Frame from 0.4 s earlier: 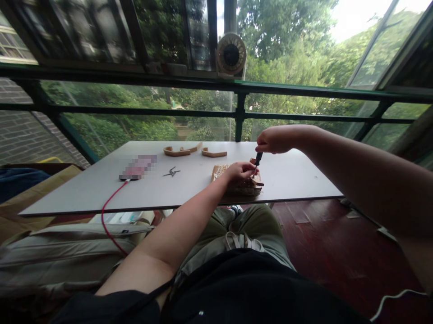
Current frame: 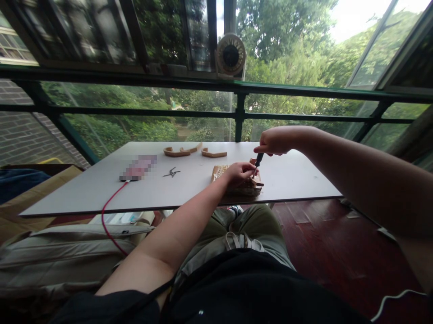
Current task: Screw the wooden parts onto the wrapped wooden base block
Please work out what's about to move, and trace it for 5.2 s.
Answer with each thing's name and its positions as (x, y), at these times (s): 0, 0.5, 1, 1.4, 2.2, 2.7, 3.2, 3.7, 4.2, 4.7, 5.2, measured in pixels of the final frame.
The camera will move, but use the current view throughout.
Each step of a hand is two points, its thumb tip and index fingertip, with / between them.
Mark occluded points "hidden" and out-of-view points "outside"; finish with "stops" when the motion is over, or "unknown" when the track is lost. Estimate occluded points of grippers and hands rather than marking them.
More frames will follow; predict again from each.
right hand: (255, 152)/(271, 157) (256, 155)/(263, 154) (263, 155)/(265, 157) (257, 155)/(270, 158) (254, 155)/(267, 156) (263, 157)/(267, 158) (251, 154)/(267, 156) (261, 159)/(256, 154) (253, 158)/(269, 159) (253, 158)/(269, 158) (253, 160)/(264, 159)

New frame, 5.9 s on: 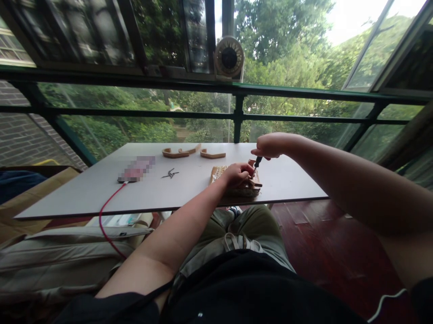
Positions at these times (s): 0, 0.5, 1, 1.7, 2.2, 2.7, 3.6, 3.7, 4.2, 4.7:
left hand: (247, 176)/(254, 176) (255, 175)/(255, 173) stops
right hand: (250, 158)/(266, 161) (248, 157)/(264, 161) (251, 158)/(263, 161) (259, 162)/(257, 160) (252, 166)/(266, 163) (253, 169)/(264, 168) (256, 170)/(255, 169) (255, 170)/(255, 169) (251, 171)/(256, 164) (261, 172)/(260, 170)

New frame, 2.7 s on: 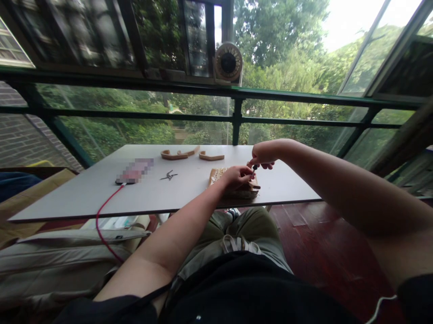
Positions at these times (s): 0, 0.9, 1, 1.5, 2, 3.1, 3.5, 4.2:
right hand: (251, 171)/(262, 170) (254, 172)/(254, 171) (254, 172)/(254, 171) (250, 173)/(254, 166) (259, 174)/(258, 172) (255, 173)/(249, 165) (257, 165)/(257, 163) (241, 159)/(257, 162)

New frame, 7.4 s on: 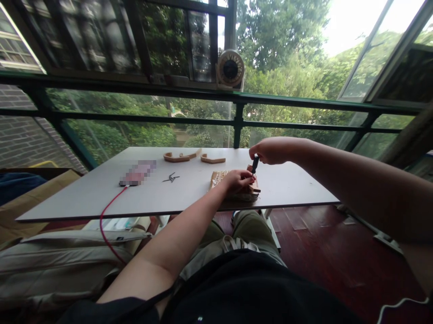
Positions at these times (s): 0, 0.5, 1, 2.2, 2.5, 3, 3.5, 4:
right hand: (262, 160)/(253, 160) (258, 164)/(264, 166) (260, 166)/(254, 164) (249, 165)/(263, 168) (261, 161)/(252, 158) (261, 166)/(261, 166) (251, 166)/(267, 168) (247, 162)/(262, 166)

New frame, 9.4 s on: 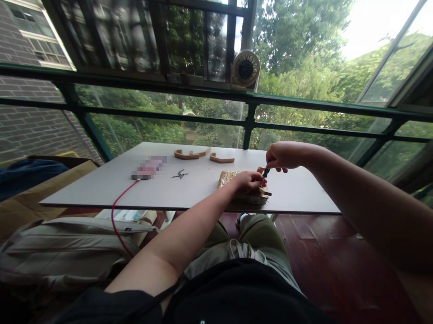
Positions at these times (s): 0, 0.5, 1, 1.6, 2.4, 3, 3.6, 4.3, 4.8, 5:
right hand: (269, 168)/(275, 172) (262, 161)/(276, 169) (265, 166)/(268, 166) (266, 168)/(277, 172) (275, 169)/(269, 169) (263, 164)/(268, 169) (269, 167)/(263, 163) (268, 167)/(270, 165) (268, 169)/(265, 166) (267, 170)/(266, 168)

